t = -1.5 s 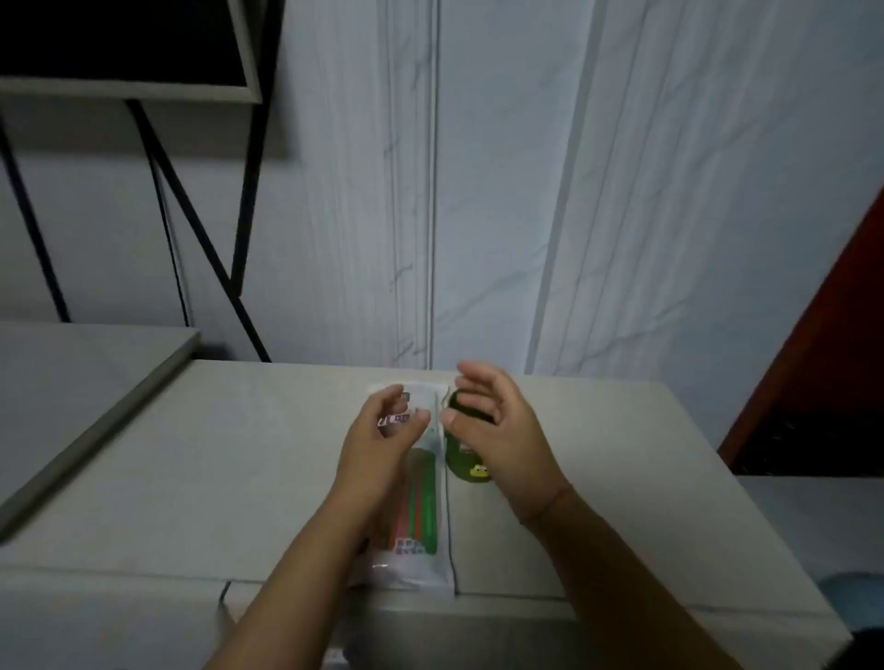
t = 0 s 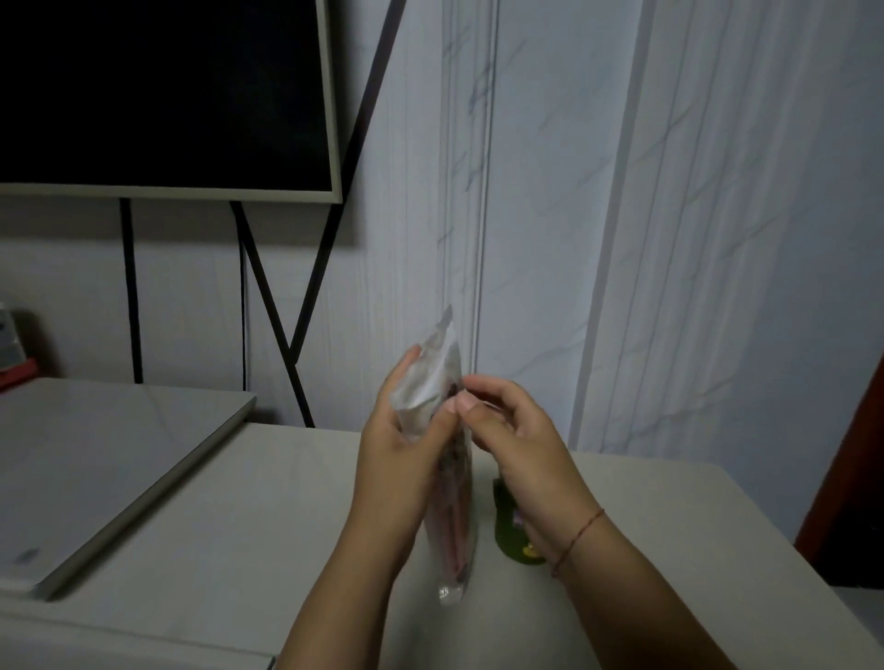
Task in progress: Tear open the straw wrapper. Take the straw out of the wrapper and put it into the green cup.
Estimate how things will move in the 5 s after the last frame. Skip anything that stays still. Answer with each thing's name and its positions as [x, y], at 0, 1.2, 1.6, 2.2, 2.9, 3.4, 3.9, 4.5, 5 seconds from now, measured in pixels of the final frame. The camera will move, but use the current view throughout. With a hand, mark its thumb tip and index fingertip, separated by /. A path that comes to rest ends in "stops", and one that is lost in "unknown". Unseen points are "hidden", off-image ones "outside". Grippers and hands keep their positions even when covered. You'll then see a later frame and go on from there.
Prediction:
plastic packet of colorful straws: [447, 463] [470, 473] [469, 475] [468, 475] [466, 480] [456, 473] [436, 478] [470, 446] [481, 460]
left hand: [468, 396]/[438, 356] [480, 384]/[495, 373] [486, 379]/[495, 389] [474, 391]/[479, 403] [476, 392]/[480, 405] [429, 375]/[436, 384] [437, 379]/[438, 391] [479, 445]/[468, 414] [475, 422]/[447, 382]
right hand: [459, 393]/[458, 373] [482, 368]/[471, 380] [486, 380]/[472, 398] [479, 386]/[469, 401] [482, 390]/[467, 402] [509, 377]/[499, 401] [465, 463]/[476, 349] [490, 404]/[493, 376] [500, 413]/[501, 387]

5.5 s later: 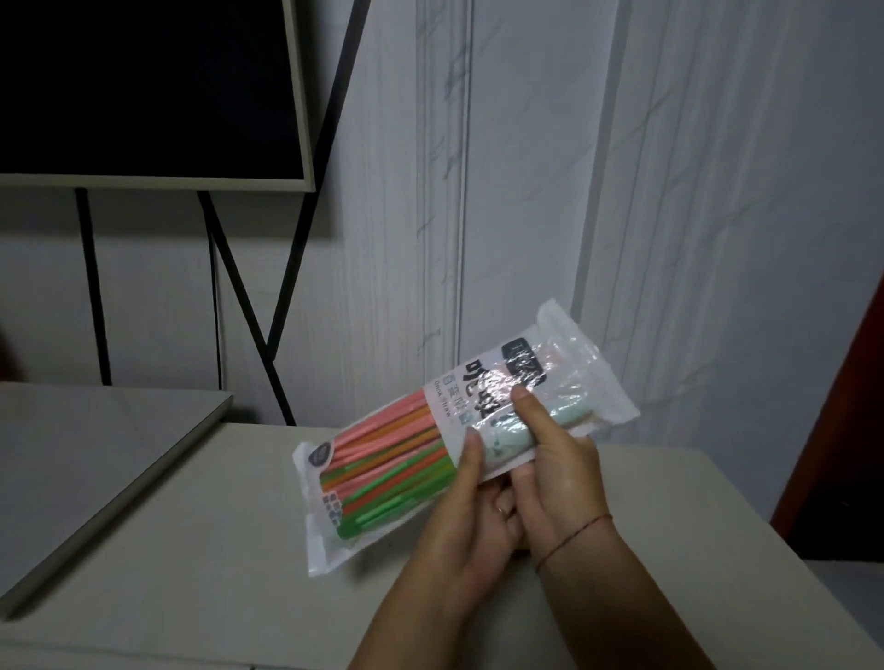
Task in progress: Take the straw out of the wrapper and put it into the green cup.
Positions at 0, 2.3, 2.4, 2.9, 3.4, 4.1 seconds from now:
plastic packet of colorful straws: [449, 435] [396, 405] [384, 394] [359, 430] [346, 450] [347, 461]
left hand: [488, 430]/[519, 423] [477, 453]/[461, 416] [476, 450]/[462, 414] [410, 428]/[401, 408] [429, 442]/[410, 426] [434, 445]/[410, 431]
right hand: [506, 392]/[511, 378] [509, 436]/[463, 437] [522, 432]/[478, 430] [517, 439]/[504, 444] [517, 449]/[514, 444] [504, 453]/[510, 434]

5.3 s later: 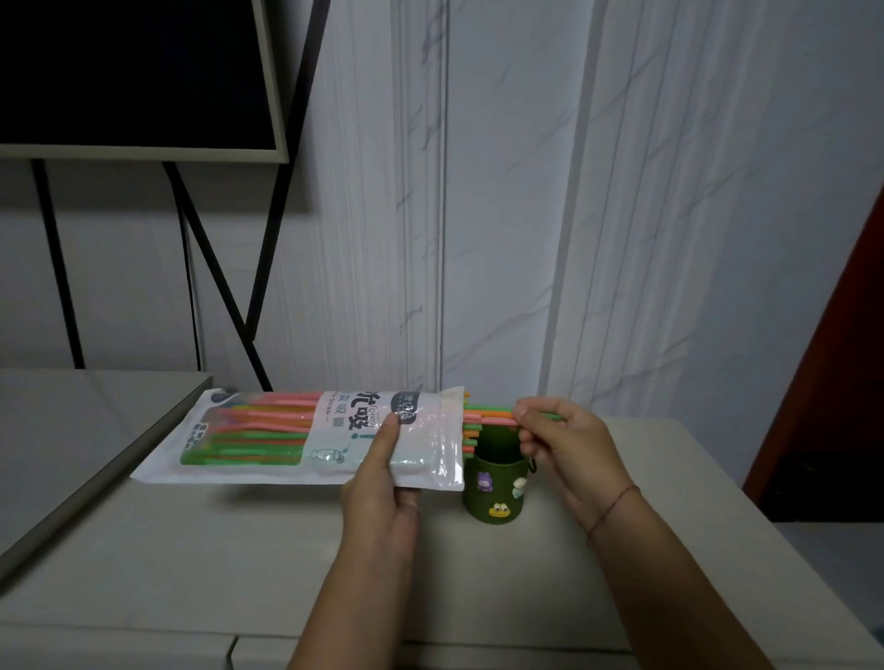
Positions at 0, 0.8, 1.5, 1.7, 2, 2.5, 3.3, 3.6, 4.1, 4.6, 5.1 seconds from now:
plastic packet of colorful straws: [312, 438] [302, 448] [305, 451] [274, 461] [280, 462] [279, 460] [287, 458] [289, 453] [282, 416] [296, 385] [285, 429]
bunch of pink, orange and green straws: [489, 416] [523, 404] [581, 401] [622, 396] [654, 391] [682, 387] [561, 409] [565, 418] [570, 412] stops
left hand: [403, 416]/[378, 410] [386, 414]/[361, 416] [392, 419]/[368, 420] [368, 422]/[342, 425] [373, 423]/[347, 429] [371, 423]/[346, 428] [380, 425]/[355, 427] [382, 422]/[356, 424] [388, 413]/[366, 402] [408, 410]/[389, 392] [382, 414]/[359, 403]
right hand: [513, 411]/[514, 407] [546, 388]/[536, 387] [545, 387]/[534, 388] [593, 379]/[584, 380] [610, 377]/[602, 382] [630, 378]/[621, 381] [536, 403]/[542, 393] [544, 427]/[545, 437] [506, 411]/[476, 437] [485, 424]/[456, 428] [464, 424]/[462, 421]

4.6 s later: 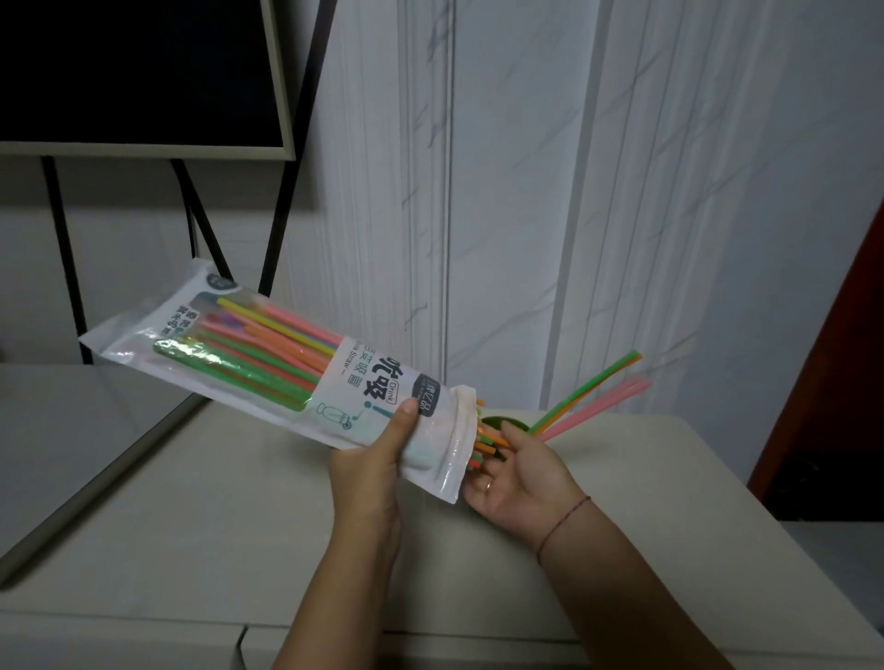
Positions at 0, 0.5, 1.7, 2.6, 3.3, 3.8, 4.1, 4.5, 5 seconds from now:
plastic packet of colorful straws: [304, 380] [293, 424] [295, 450] [291, 455] [302, 454] [301, 453] [304, 452] [306, 445] [298, 436]
bunch of mostly orange and green straws: hidden [467, 421] [500, 410] [604, 390] [597, 387] [573, 408] [571, 407] stops
left hand: [415, 405]/[395, 387] [388, 409]/[366, 398] [384, 419]/[360, 421] [382, 424]/[358, 425] [392, 427]/[371, 425] [395, 427]/[373, 428] [395, 427]/[372, 427] [400, 421]/[373, 417] [397, 418]/[372, 415]
right hand: [490, 420]/[462, 424] [470, 419]/[468, 416] [479, 405]/[476, 393] [530, 384]/[521, 388] [530, 416]/[527, 418] [560, 400]/[561, 406] [552, 416]/[554, 413] [494, 433]/[498, 454] [465, 440]/[461, 437]

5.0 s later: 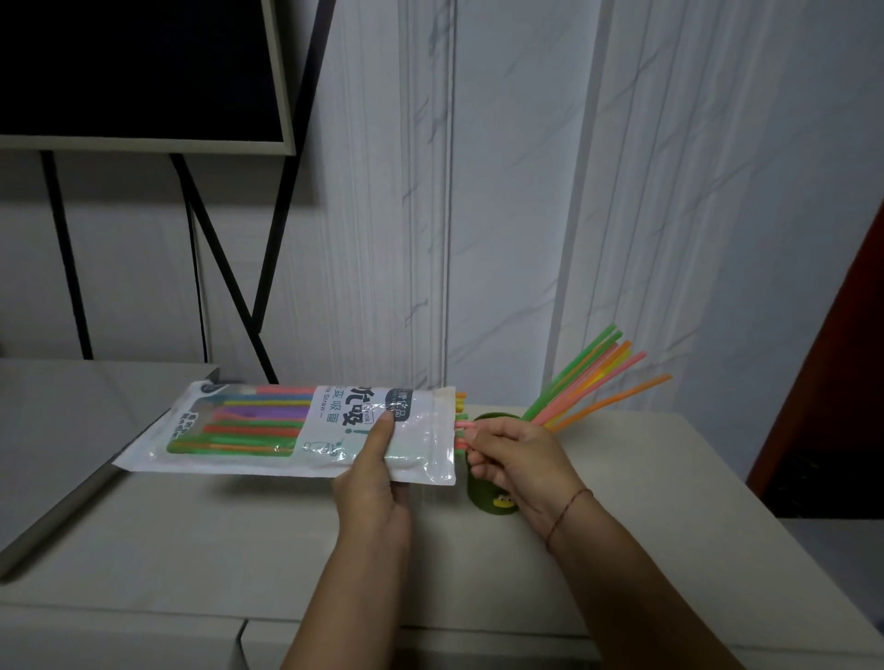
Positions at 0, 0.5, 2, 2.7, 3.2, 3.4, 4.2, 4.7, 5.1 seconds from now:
plastic packet of colorful straws: [298, 431] [306, 433] [302, 446] [299, 447] [305, 449] [279, 460] [264, 469] [281, 465] [291, 458]
bunch of pink, green and yellow straws: [464, 432] [468, 433] [498, 418] [529, 411] [547, 407] [594, 394] [705, 374] [669, 357] [582, 377]
left hand: [397, 413]/[372, 410] [403, 417]/[378, 412] [397, 418]/[370, 416] [395, 420]/[369, 418] [397, 422]/[371, 423] [372, 423]/[345, 428] [360, 427]/[335, 435] [377, 429]/[352, 434] [386, 429]/[358, 432]
right hand: [465, 436]/[461, 432] [464, 430]/[462, 427] [490, 411]/[486, 408] [513, 398]/[509, 398] [500, 402]/[492, 404] [546, 387]/[544, 388] [659, 364]/[655, 371] [599, 374]/[599, 381] [540, 401]/[541, 396]

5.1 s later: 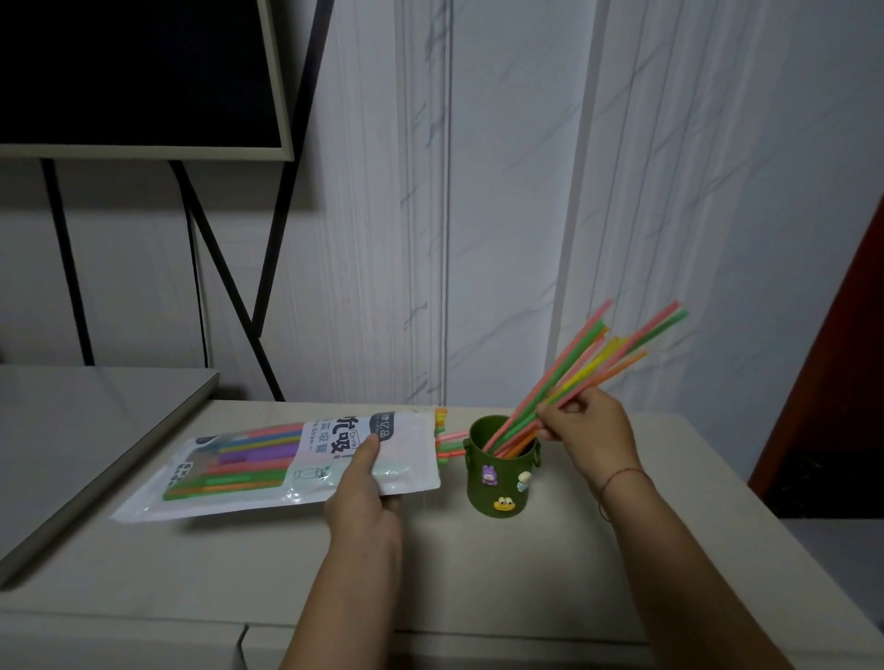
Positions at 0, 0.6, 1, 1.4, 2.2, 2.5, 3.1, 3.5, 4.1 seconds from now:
plastic packet of colorful straws: [290, 463] [294, 455] [307, 441] [322, 421] [320, 462] [321, 466] [321, 468] [304, 479] [294, 479]
bunch of pink, green and yellow straws: [580, 380] [569, 406] [586, 403] stops
bunch of coral pink and green straws: hidden hidden hidden [496, 425] [508, 445] [501, 447] [497, 447] [492, 445] [514, 440]
left hand: [385, 433]/[358, 437] [385, 428]/[356, 429] [401, 416]/[370, 417] [416, 401]/[389, 396] [409, 443]/[386, 435] [410, 444]/[387, 437] [410, 442]/[387, 440] [396, 447]/[371, 444] [388, 447]/[364, 446]
right hand: [539, 404]/[540, 399] [556, 406]/[558, 410] [535, 459]/[534, 467] [480, 447]/[486, 422] [546, 423]/[537, 426] [520, 429]/[515, 433] [527, 424]/[528, 440] [541, 419]/[539, 431] [534, 415]/[531, 416]

